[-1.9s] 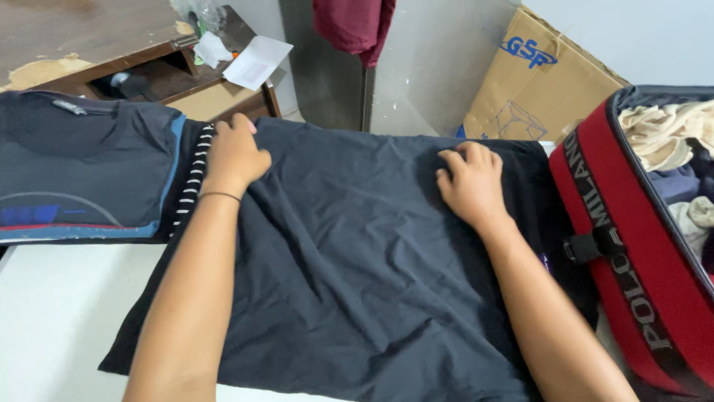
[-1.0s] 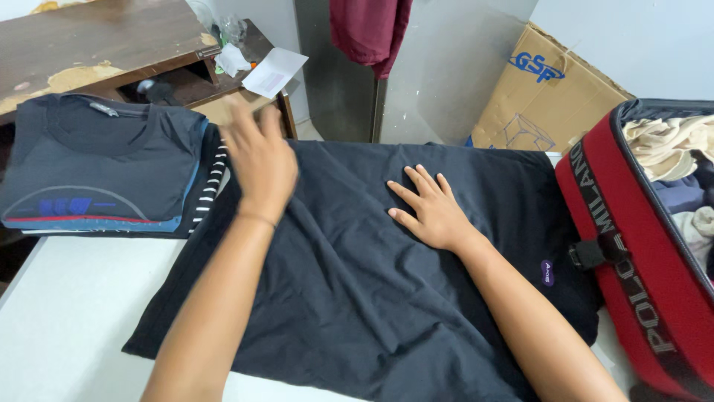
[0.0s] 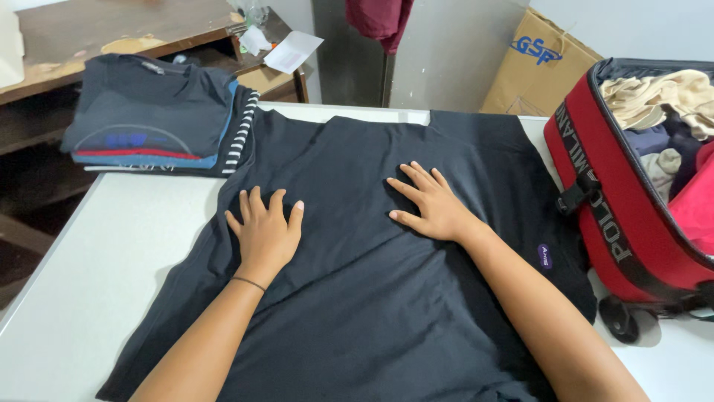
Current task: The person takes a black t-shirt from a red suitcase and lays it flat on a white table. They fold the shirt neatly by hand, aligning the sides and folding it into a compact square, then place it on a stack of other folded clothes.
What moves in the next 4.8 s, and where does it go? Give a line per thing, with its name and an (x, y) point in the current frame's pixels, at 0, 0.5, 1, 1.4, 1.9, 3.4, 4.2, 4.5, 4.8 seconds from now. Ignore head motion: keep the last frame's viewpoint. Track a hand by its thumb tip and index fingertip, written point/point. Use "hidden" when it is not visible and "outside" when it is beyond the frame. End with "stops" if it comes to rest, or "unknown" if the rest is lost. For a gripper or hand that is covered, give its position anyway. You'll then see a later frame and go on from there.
black t-shirt with purple label: (374, 268) (369, 274) (366, 267) (365, 268) (359, 268) (336, 253) (350, 251) (343, 242) (333, 234)
left hand: (299, 209)/(280, 192) (263, 167)/(237, 165) (249, 170)/(243, 170) (257, 170)/(249, 168) (273, 155)/(264, 152) (283, 163)/(278, 151) (306, 170)/(300, 153) (401, 155)/(396, 139) (401, 141)/(392, 123)
right hand: (393, 217)/(390, 180) (425, 178)/(435, 153) (418, 174)/(419, 150) (420, 178)/(422, 155) (371, 175)/(372, 150) (369, 167)/(370, 145) (411, 156)/(415, 138) (425, 148)/(432, 129) (427, 135)/(436, 118)

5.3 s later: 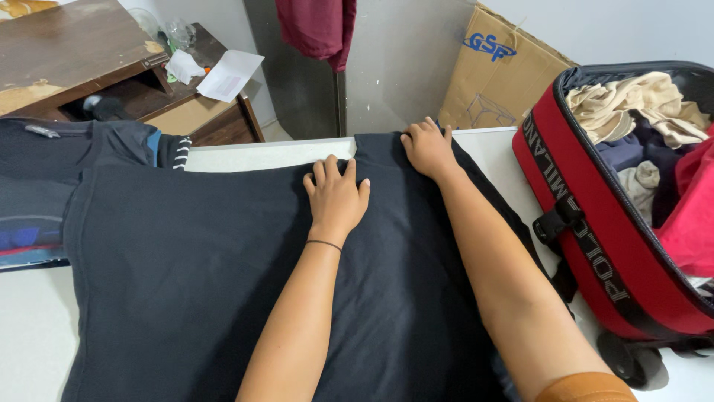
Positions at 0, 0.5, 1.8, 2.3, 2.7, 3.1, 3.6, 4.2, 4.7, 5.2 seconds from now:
black t-shirt with purple label: (307, 290) (308, 291) (310, 302) (309, 303) (309, 304) (312, 306) (311, 302) (322, 303) (315, 308) (321, 311)
left hand: (367, 182)/(350, 161) (360, 179)/(355, 162) (357, 178)/(358, 162) (376, 185)/(360, 186) (367, 182)/(360, 171) (386, 182)/(385, 164) (385, 193)/(364, 162) (297, 191)/(292, 172) (233, 197)/(217, 171) (115, 186)/(113, 161)
right hand: (404, 139)/(408, 134) (415, 156)/(417, 152) (424, 200)/(404, 163) (428, 222)/(423, 206) (435, 231)/(421, 218) (423, 225)/(425, 213) (406, 206)/(418, 173) (408, 205)/(418, 173) (405, 205)/(415, 173) (416, 182)/(413, 158)

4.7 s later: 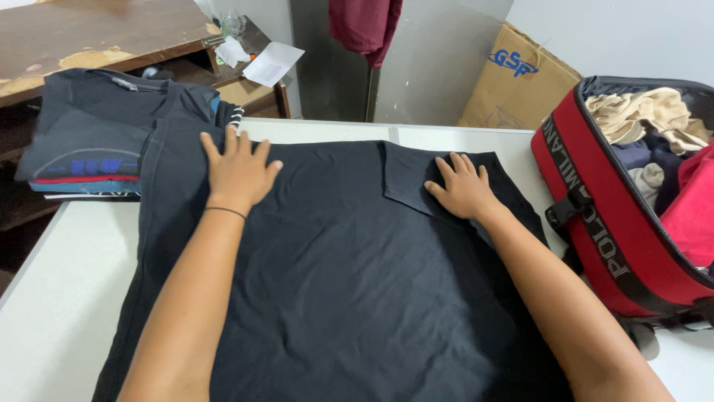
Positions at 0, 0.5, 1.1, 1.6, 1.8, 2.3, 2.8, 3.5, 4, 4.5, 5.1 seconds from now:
black t-shirt with purple label: (340, 271) (346, 273) (345, 273) (347, 277) (343, 282) (354, 322) (349, 332) (342, 332) (355, 326) (352, 324) (347, 316)
left hand: (277, 163)/(264, 140) (182, 141)/(183, 120) (184, 148)/(183, 126) (180, 150)/(181, 142) (168, 159)/(173, 155) (156, 225)/(157, 221) (163, 277)/(157, 269) (156, 289)/(164, 269) (173, 217)/(154, 227) (156, 198)/(140, 203) (157, 207)/(121, 204)
right hand: (429, 185)/(439, 158) (440, 166)/(439, 145) (442, 169)/(444, 158) (443, 170)/(445, 159) (449, 171)/(450, 161) (479, 206)/(475, 196) (476, 232)/(472, 220) (359, 268)/(341, 255) (256, 259)/(250, 238) (256, 256)/(252, 236) (338, 229)/(330, 202)

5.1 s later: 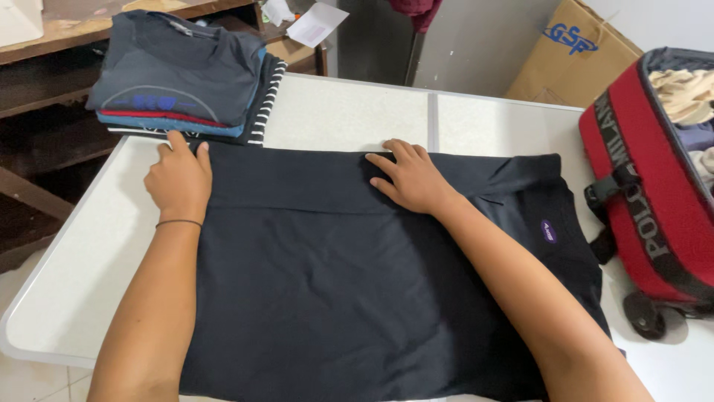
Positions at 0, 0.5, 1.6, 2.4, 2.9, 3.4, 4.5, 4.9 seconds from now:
black t-shirt with purple label: (374, 268) (376, 265) (375, 264) (375, 273) (373, 273) (372, 272) (344, 167) (347, 173)
left hand: (206, 147)/(176, 140) (349, 184)/(344, 152) (352, 186)/(337, 153) (277, 170)/(274, 161) (238, 162)/(236, 159) (218, 162)/(220, 158) (173, 58)/(165, 43) (350, 161)/(343, 137)
right hand: (373, 183)/(368, 157) (369, 191)/(363, 163) (495, 178)/(531, 150) (491, 191)/(496, 158) (490, 191)/(497, 157) (487, 174)/(489, 165) (446, 81)/(454, 65) (428, 152)/(432, 127)

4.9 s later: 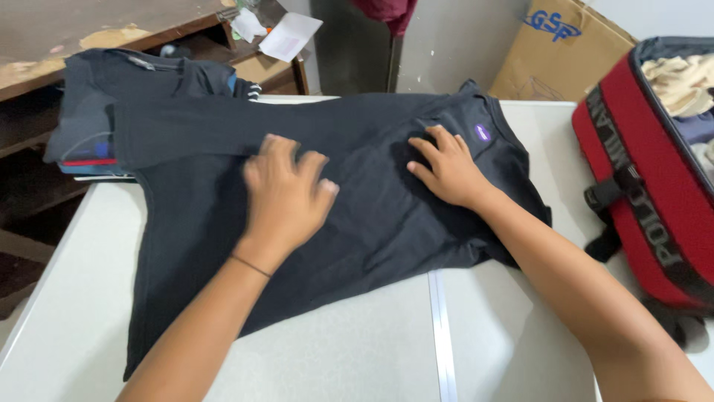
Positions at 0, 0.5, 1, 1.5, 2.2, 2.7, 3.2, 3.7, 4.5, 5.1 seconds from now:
black t-shirt with purple label: (329, 201) (319, 204) (328, 209) (328, 210) (332, 209) (327, 212) (334, 217) (331, 218) (335, 217) (329, 220)
left hand: (329, 191)/(319, 166) (436, 256)/(428, 246) (429, 234)/(418, 240) (435, 267)/(430, 249) (430, 244)/(439, 227) (431, 242)/(428, 237) (457, 282)/(453, 278) (451, 259)/(451, 251) (339, 274)/(339, 230) (279, 284)/(265, 237)
right hand: (412, 168)/(413, 142) (477, 271)/(477, 230) (504, 239)/(518, 221) (525, 263)/(530, 218) (499, 237)/(525, 244) (498, 240)/(500, 230) (503, 259)/(516, 268) (505, 273)/(501, 237) (423, 304)/(410, 244) (428, 270)/(416, 240)

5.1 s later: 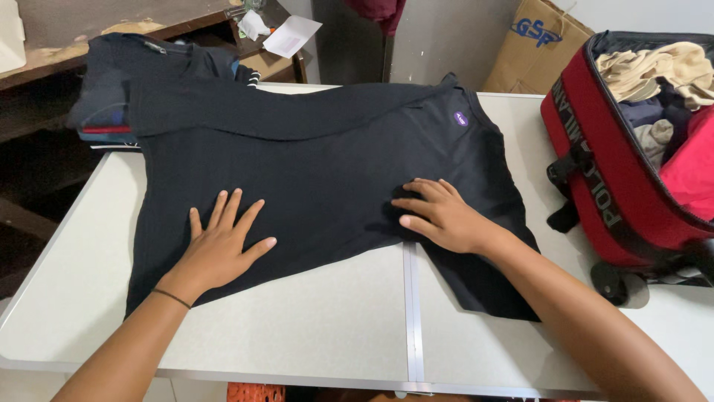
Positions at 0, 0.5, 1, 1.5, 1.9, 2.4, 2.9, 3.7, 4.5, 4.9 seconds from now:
left hand: (273, 240)/(262, 202) (390, 249)/(393, 218) (450, 264)/(448, 255) (428, 211)/(431, 211) (425, 222)/(443, 219) (435, 236)/(433, 231) (445, 238)/(444, 241) (431, 220)/(425, 189) (417, 210)/(408, 173) (414, 209)/(411, 184)
right hand: (403, 226)/(396, 204) (423, 218)/(419, 189) (471, 221)/(472, 192) (472, 239)/(477, 226) (481, 241)/(476, 232) (482, 276)/(471, 231) (505, 242)/(494, 228) (476, 200)/(458, 170) (474, 149)/(479, 148) (469, 141)/(474, 133)

